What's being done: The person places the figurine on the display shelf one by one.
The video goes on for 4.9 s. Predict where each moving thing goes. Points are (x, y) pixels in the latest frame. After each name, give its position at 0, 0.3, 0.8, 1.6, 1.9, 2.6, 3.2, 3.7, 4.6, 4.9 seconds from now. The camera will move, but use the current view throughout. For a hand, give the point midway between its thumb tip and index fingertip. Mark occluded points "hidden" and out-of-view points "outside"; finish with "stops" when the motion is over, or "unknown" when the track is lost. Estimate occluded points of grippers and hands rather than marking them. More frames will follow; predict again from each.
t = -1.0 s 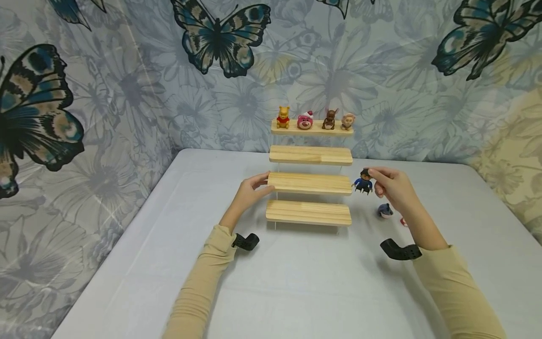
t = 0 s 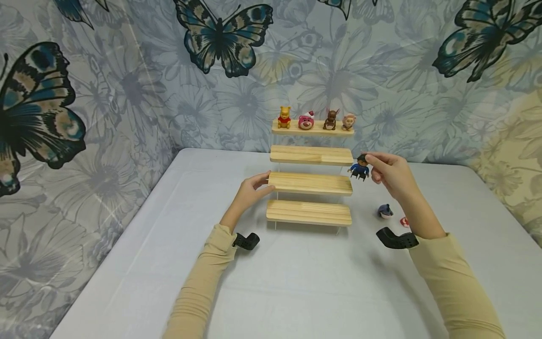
blue and black toy person figurine: (360, 168) (355, 161) (332, 153) (296, 145) (290, 145) (283, 146) stops
right hand: (373, 154) (367, 148) (343, 138) (305, 130) (301, 131) (292, 133) (291, 132) (295, 135) (312, 143) (319, 148)

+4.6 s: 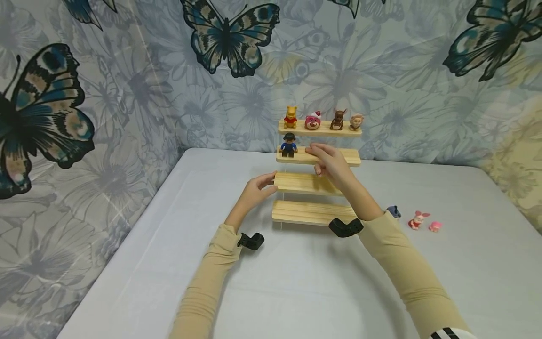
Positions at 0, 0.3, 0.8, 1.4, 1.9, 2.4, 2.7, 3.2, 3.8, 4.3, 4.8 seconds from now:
right hand: (318, 144) (325, 148) (347, 158) (383, 167) (396, 182) (402, 198) (405, 203) (403, 207) (401, 210) (402, 207) (401, 197)

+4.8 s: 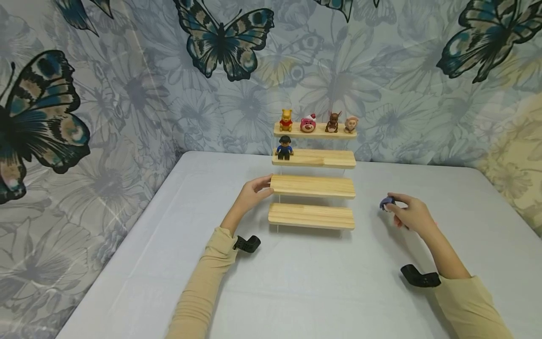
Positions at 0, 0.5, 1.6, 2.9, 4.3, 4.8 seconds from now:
blue-gray shark figurine: (387, 203) (388, 193) (372, 180) (326, 154) (305, 152) (306, 152)
right hand: (396, 198) (398, 188) (386, 179) (335, 148) (312, 145) (316, 147)

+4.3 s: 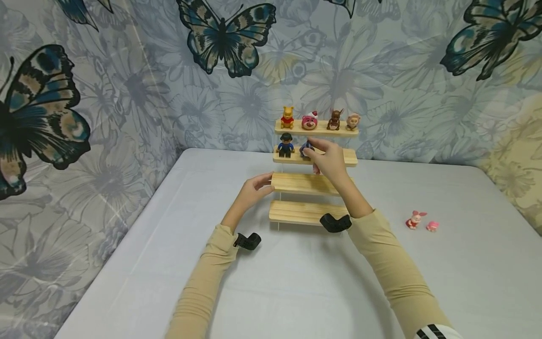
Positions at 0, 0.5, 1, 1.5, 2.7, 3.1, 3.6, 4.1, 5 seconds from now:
right hand: (313, 143) (318, 145) (334, 153) (343, 158) (372, 179) (393, 190) (415, 197) (424, 200) (422, 212)

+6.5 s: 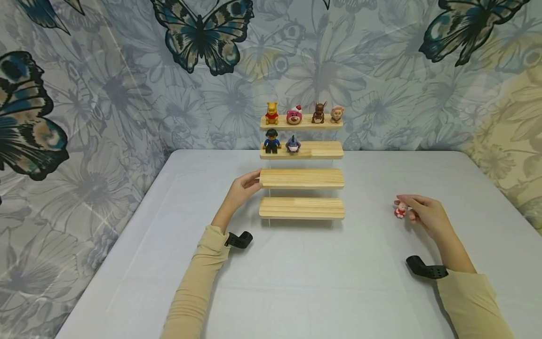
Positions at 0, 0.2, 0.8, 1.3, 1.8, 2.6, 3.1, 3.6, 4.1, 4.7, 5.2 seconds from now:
pink Piglet figurine: (401, 209) (400, 209) (395, 206) (389, 197) (380, 184) (355, 165) (340, 155) (328, 149) (317, 144) stops
right hand: (407, 198) (406, 197) (403, 194) (395, 185) (386, 172) (360, 154) (343, 142) (330, 136) (320, 131) stops

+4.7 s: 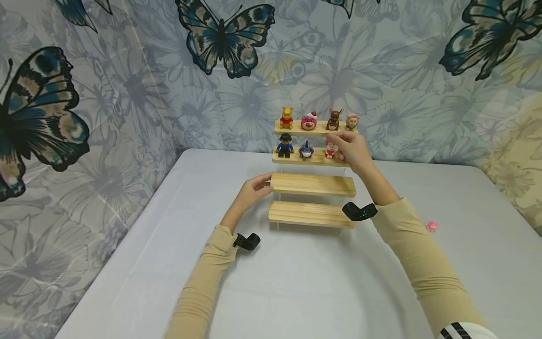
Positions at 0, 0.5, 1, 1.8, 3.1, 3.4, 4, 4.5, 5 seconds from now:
right hand: (334, 136) (335, 136) (338, 140) (341, 144) (407, 181) (429, 196) (447, 214) (445, 224) (447, 225)

